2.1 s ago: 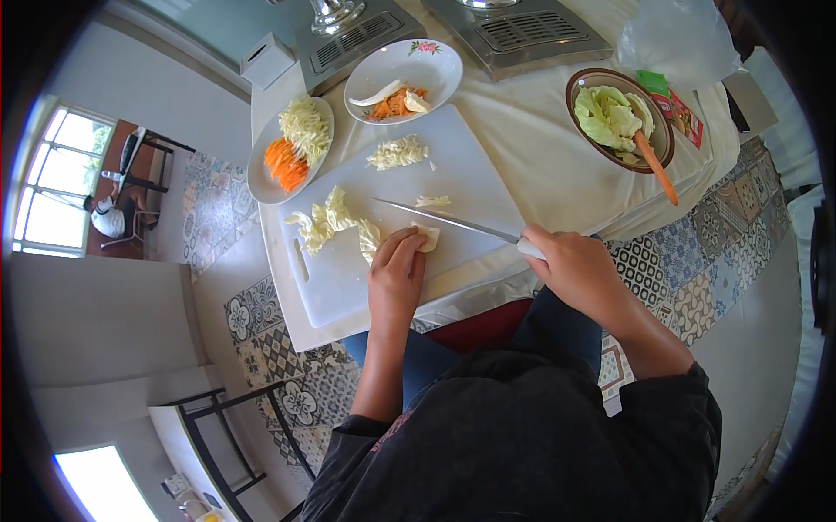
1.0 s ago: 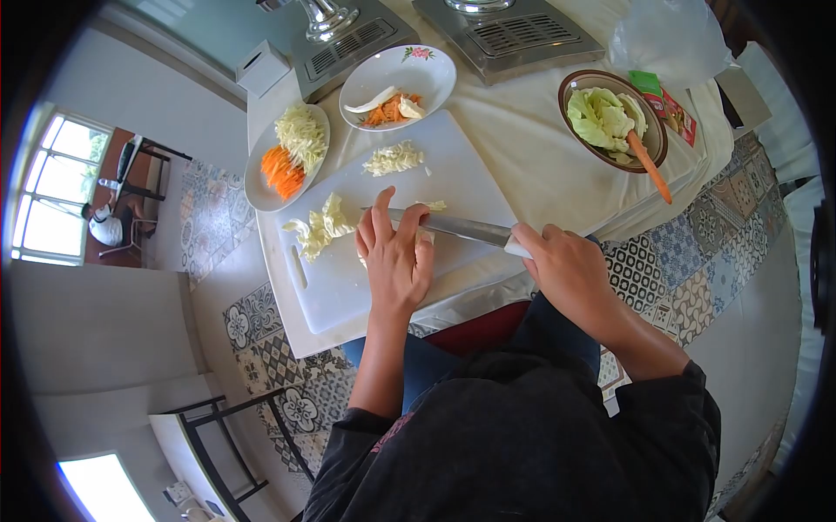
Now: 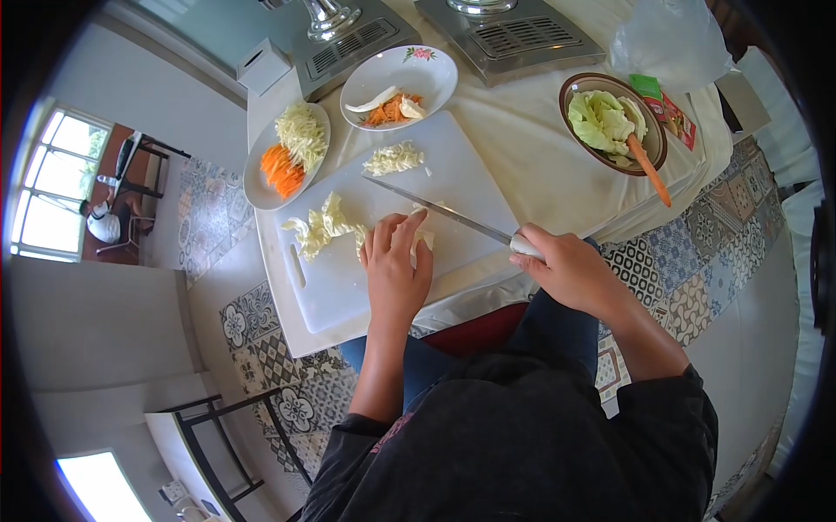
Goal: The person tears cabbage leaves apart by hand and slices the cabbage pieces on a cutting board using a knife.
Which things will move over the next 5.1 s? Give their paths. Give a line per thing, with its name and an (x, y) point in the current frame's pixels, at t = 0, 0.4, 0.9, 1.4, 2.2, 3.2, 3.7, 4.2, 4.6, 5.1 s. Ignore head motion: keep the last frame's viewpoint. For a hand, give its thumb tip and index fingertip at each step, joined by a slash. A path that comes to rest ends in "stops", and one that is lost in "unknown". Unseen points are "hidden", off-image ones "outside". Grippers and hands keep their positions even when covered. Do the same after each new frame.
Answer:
white-handled kitchen knife: (460, 219) (461, 221) (484, 200) (489, 211) (462, 249) (472, 256) (450, 241) (457, 227) (453, 242) (452, 243)
left hand: (419, 245)/(420, 216) (425, 235)/(424, 211) (415, 215)/(413, 199) (391, 230)/(391, 215) (418, 256)/(419, 235) stops
right hand: (516, 259)/(526, 247) (517, 262)/(525, 249) (541, 254)/(554, 249) (544, 259)/(561, 257) (516, 288)/(532, 281) (530, 298)/(544, 289) (511, 275)/(517, 263) (517, 259)/(528, 247) (513, 275)/(527, 263) (514, 279)/(524, 265)

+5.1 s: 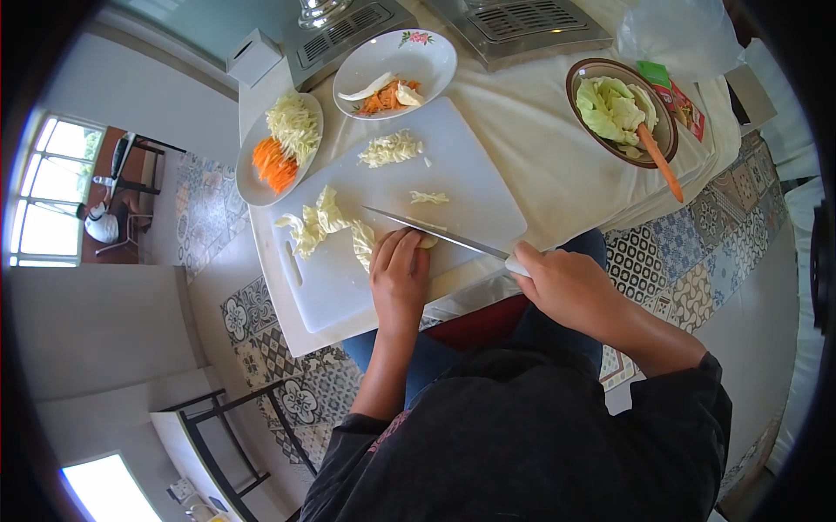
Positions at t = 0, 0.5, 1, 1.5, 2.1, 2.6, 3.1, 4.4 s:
white-handled kitchen knife: (455, 239) (482, 250) (446, 235) (468, 239) (463, 228) (456, 237) stops
right hand: (520, 277)/(530, 262) (549, 289)/(561, 276) (513, 271)/(518, 255) (540, 274)/(546, 255) (523, 263)/(538, 253) (517, 273)/(530, 262) stops

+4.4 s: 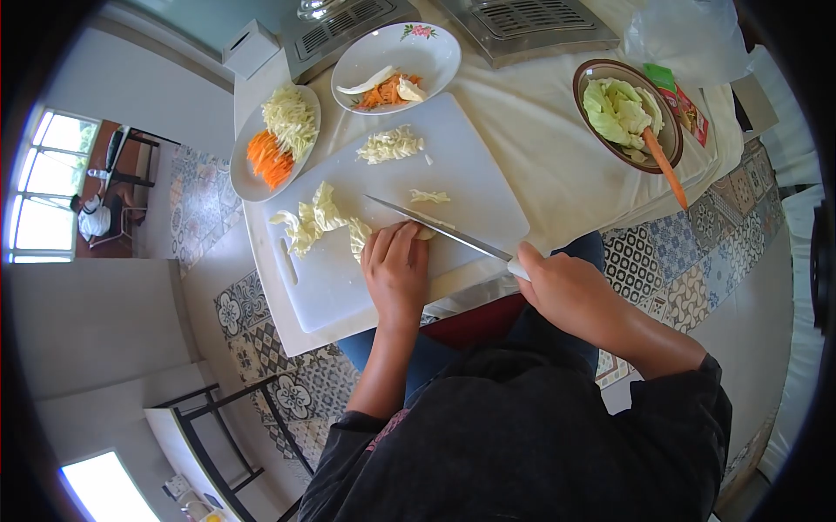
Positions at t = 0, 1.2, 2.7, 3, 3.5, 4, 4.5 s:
white-handled kitchen knife: (456, 235) (472, 232) (453, 236) (456, 235) (472, 241) (456, 233) (464, 234)
right hand: (523, 281)/(533, 267) (538, 268)/(550, 252) (521, 281)/(532, 266) (526, 278)/(534, 260) (537, 286)/(547, 274) (519, 276)/(530, 265) (529, 274)/(539, 258)

